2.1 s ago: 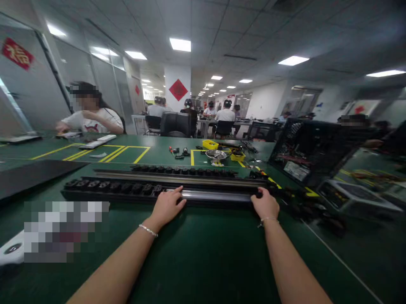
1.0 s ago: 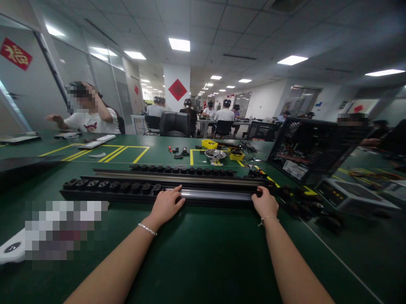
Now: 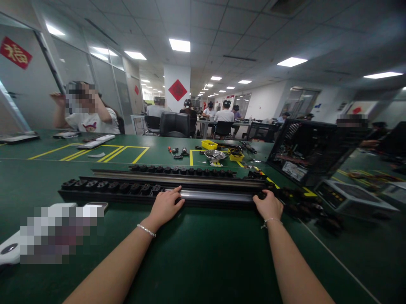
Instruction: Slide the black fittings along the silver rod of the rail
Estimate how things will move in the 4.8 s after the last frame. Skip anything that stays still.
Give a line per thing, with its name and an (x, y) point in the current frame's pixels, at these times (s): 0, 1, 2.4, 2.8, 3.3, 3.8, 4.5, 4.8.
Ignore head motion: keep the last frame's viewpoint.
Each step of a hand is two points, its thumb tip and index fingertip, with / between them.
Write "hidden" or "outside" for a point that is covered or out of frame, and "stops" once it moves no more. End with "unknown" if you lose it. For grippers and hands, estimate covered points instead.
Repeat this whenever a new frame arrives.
black plastic fitting: (262, 195) (264, 195) (268, 196) (269, 196) (271, 196) (272, 196) stops
right hand: (257, 196)/(263, 193) (260, 195)/(265, 192) (263, 196)/(268, 192) (264, 196)/(269, 191) (266, 196)/(271, 191) (267, 197)/(272, 191) stops

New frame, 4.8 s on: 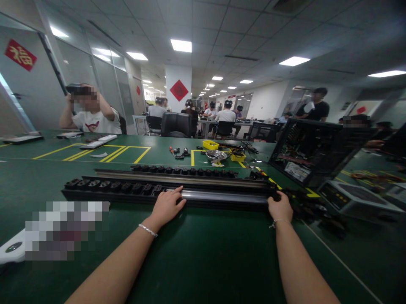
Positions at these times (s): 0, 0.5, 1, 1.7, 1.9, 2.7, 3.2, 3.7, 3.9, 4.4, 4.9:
black plastic fitting: (277, 198) (278, 198) (281, 198) (285, 200) (286, 200) (289, 204) (291, 202) hidden hidden hidden hidden
left hand: (185, 200)/(181, 203) (185, 200)/(181, 203) (185, 200)/(181, 203) (185, 200)/(181, 203) (185, 200)/(181, 203) (184, 199)/(183, 199) (169, 191)/(165, 182) (168, 191)/(168, 183) stops
right hand: (270, 197)/(276, 193) (272, 197)/(278, 193) (274, 197)/(280, 195) (277, 198)/(283, 197) (278, 199)/(285, 198) (284, 206)/(287, 200) (291, 205)/(292, 197) (245, 195)/(242, 190) stops

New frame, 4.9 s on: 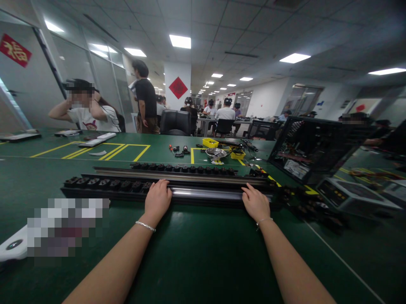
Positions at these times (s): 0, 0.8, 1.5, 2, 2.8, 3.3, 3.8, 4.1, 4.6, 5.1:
black plastic fitting: hidden hidden (168, 187) (170, 188) (173, 188) (174, 188) (175, 188) (176, 189) (179, 189) (181, 189)
left hand: (168, 189)/(170, 182) (168, 189)/(169, 181) (171, 189)/(166, 181) (172, 190)/(170, 182) (176, 191)/(173, 182) (177, 192)/(173, 181) (178, 192)/(173, 182) (176, 191)/(174, 183) (176, 192)/(177, 185) (177, 192)/(178, 185)

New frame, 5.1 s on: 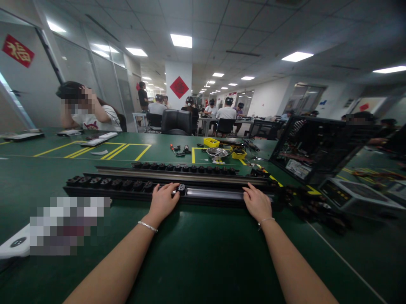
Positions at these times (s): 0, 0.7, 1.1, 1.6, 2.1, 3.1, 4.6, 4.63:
black plastic fitting: (182, 188) (184, 188) (185, 188) (186, 188) (187, 189) (189, 189) (194, 189) (194, 189)
left hand: (178, 192)/(179, 184) (179, 192)/(181, 185) (180, 193)/(182, 188) (180, 193)/(181, 189) (181, 193)/(184, 190) (184, 195)/(186, 191) (186, 196)/(189, 192) (186, 196)/(189, 192)
right hand: (246, 192)/(243, 189) (246, 193)/(243, 189) (246, 192)/(243, 189) (246, 193)/(242, 189) (246, 193)/(243, 189) (246, 193)/(243, 189) (201, 204)/(197, 195) (201, 204)/(197, 195)

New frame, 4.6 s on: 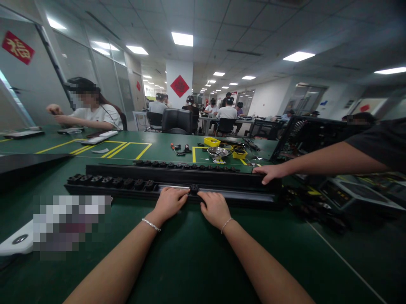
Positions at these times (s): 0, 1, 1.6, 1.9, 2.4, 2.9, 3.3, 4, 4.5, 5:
black plastic fitting: (194, 188) (196, 191) (199, 192) (200, 192) (201, 191) (202, 191) (203, 192) (206, 191) stops
left hand: (187, 195)/(189, 191) (189, 199)/(186, 198) (188, 198)/(183, 200) stops
right hand: (202, 203)/(197, 194) (204, 205)/(199, 197) (205, 205)/(202, 198) (205, 204)/(202, 197) (205, 204)/(204, 197) (207, 205)/(205, 198) (208, 204)/(206, 198) (211, 204)/(209, 199) (212, 203)/(211, 200) (213, 200)/(214, 200)

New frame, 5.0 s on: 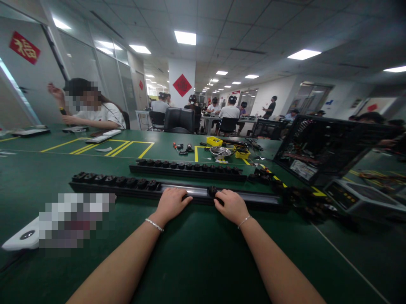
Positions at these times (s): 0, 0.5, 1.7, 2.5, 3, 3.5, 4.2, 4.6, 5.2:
black plastic fitting: (212, 192) (212, 192) (218, 192) (220, 192) (222, 192) (226, 192) (228, 192) stops
right hand: (216, 200)/(217, 200) (216, 200)/(217, 201) (221, 198)/(223, 201) (223, 196)/(225, 202) (225, 195)/(229, 201) (220, 191)/(226, 185) (225, 191)/(227, 184) (227, 191)/(228, 184) (228, 192)/(229, 182)

